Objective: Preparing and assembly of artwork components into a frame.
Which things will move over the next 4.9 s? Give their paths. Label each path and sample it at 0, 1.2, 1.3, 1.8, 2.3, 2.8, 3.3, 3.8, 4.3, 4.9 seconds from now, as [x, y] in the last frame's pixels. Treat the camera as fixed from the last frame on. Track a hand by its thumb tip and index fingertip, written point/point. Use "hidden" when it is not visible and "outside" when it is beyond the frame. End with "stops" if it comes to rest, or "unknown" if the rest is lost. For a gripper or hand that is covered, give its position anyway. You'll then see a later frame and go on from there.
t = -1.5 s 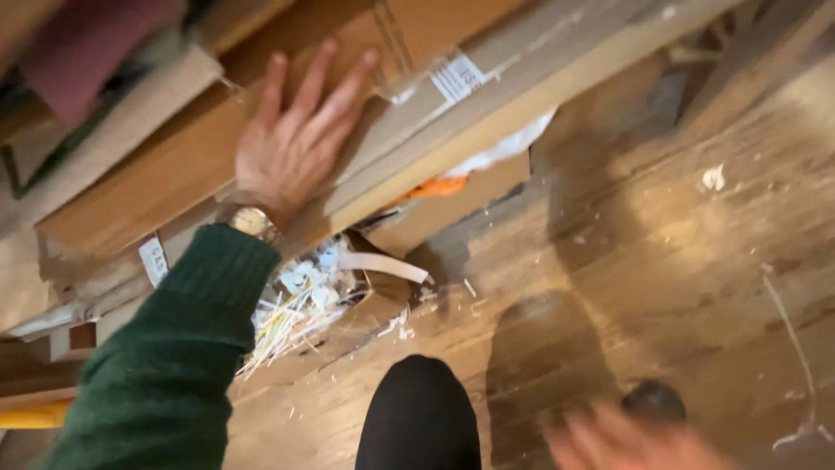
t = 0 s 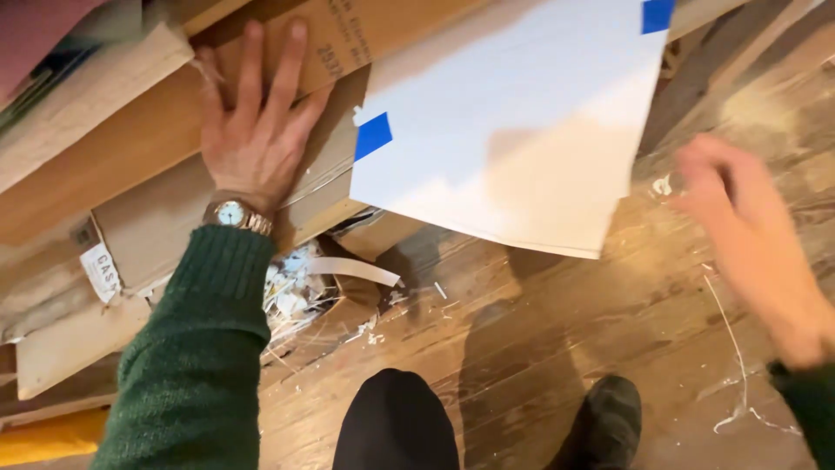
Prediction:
white sheets with blue tape: [502, 131] outside outside hidden hidden hidden hidden hidden hidden hidden

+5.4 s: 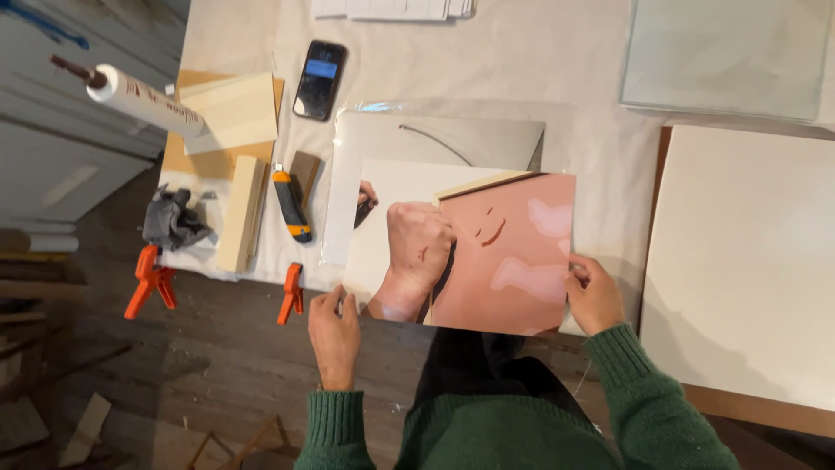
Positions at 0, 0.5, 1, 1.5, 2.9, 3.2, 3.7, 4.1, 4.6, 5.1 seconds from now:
photo print of a fist and pink smiley: [459, 248] [467, 219] [454, 211] [450, 212] [462, 212] [468, 221] [471, 232] [455, 239] [451, 249] [464, 256]
left hand: [350, 294]/[341, 285] [352, 237]/[348, 234] [337, 208]/[331, 216] [346, 205]/[334, 214] [349, 229]/[349, 223] [362, 241]/[365, 239] [362, 253]/[364, 253] [351, 267]/[362, 265] [427, 339]/[417, 314] [416, 367]/[411, 346]
right hand: [565, 276]/[571, 260] [573, 275]/[579, 260] [565, 289]/[575, 277] [565, 297]/[576, 286] [559, 283]/[572, 266] [561, 260]/[574, 249] [562, 274]/[572, 265] [538, 304]/[543, 299] [516, 334]/[517, 329] [532, 324]/[528, 312]

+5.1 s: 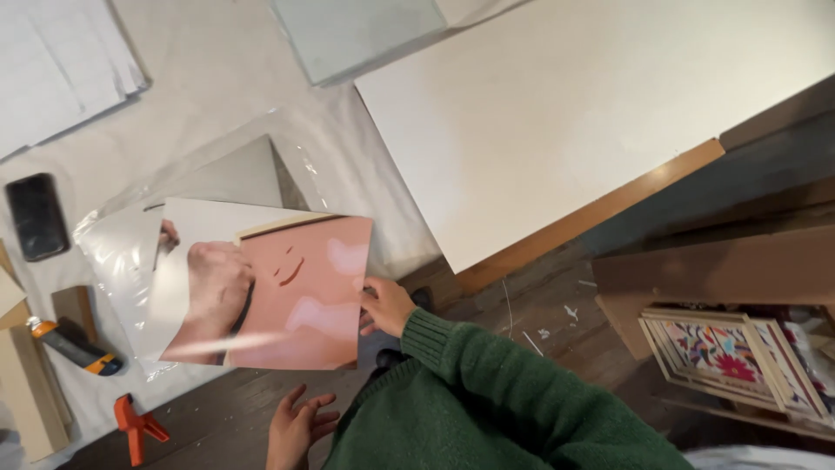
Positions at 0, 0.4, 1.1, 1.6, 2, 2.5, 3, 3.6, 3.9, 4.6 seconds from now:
photo print of a fist and pink smiley: [258, 287] [250, 288] [242, 263] [242, 263] [242, 263] [242, 263] [242, 263] [248, 272] [238, 271] [228, 258]
left hand: [308, 408]/[300, 393] [381, 430]/[395, 418] outside outside outside outside/[75, 338] [177, 294]/[172, 282] [137, 331]/[114, 314] [137, 337]/[116, 317] [162, 360]/[141, 337]
right hand: [357, 301]/[354, 293] [348, 280]/[346, 283] [303, 131]/[306, 131] outside outside [145, 457]/[97, 444] [271, 346]/[277, 335] [352, 317]/[365, 311] [338, 303]/[349, 297] [346, 242]/[351, 234]

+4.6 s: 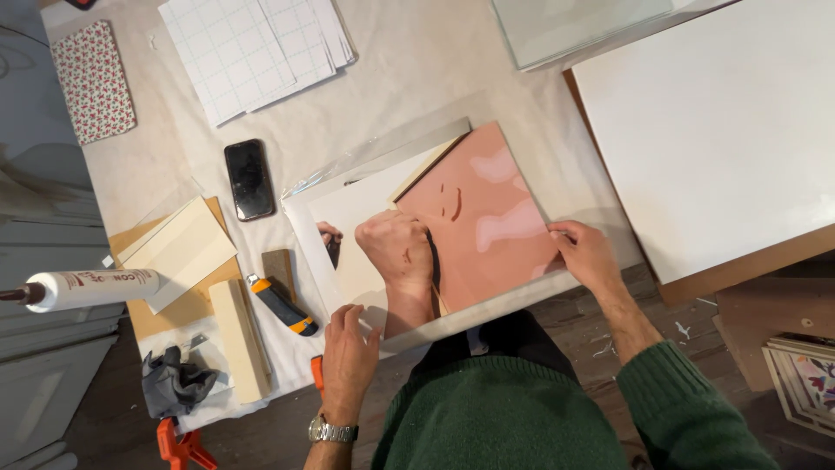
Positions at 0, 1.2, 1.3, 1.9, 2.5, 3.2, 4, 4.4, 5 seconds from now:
photo print of a fist and pink smiley: [428, 238] [452, 246] [452, 245] [454, 245] [464, 254] [434, 248] [430, 236] [424, 238] [450, 236]
left hand: [378, 330]/[359, 306] [387, 335]/[357, 331] [387, 336]/[356, 330] [385, 342]/[358, 335] [383, 359]/[380, 358] [353, 334]/[343, 323] [396, 315]/[364, 297] [377, 317]/[361, 306] [405, 339]/[396, 334]
right hand: [553, 235]/[552, 227] [575, 258]/[572, 248] [575, 256]/[573, 249] [574, 263]/[573, 251] [584, 269]/[580, 259] [541, 315]/[539, 307] [549, 225]/[541, 219] [545, 252]/[540, 244] [569, 285]/[565, 278]

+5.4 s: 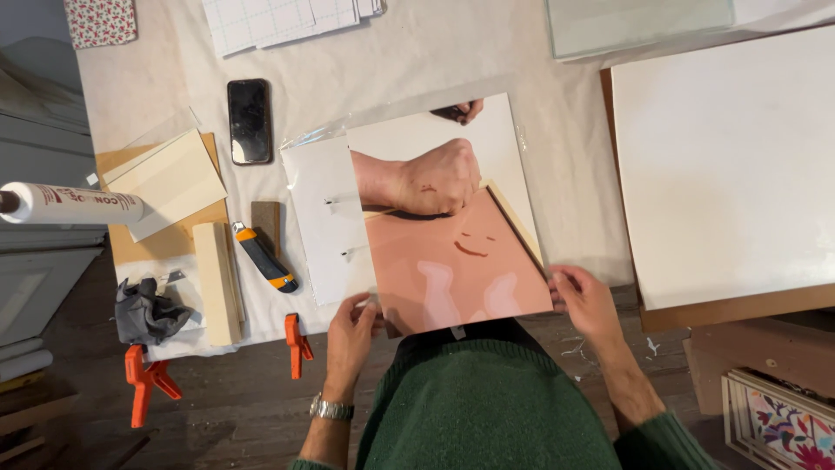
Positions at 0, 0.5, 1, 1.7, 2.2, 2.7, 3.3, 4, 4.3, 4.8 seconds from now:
photo print of a fist and pink smiley: [446, 213] [446, 208] [452, 190] [470, 186] [470, 186] [488, 188] [567, 198] outside outside outside
left hand: [371, 306]/[369, 297] [373, 291]/[371, 276] [380, 262]/[381, 245] [383, 136]/[371, 112] [387, 101]/[383, 105] [434, 136]/[433, 133] [423, 192]/[430, 173] [664, 132]/[671, 116] outside outside
right hand: [558, 276]/[550, 268] [549, 262]/[545, 251] [563, 240]/[561, 231] [534, 292]/[528, 287] [526, 291]/[521, 287] [527, 288]/[524, 285] [623, 317]/[623, 313] outside outside [822, 326]/[823, 325]

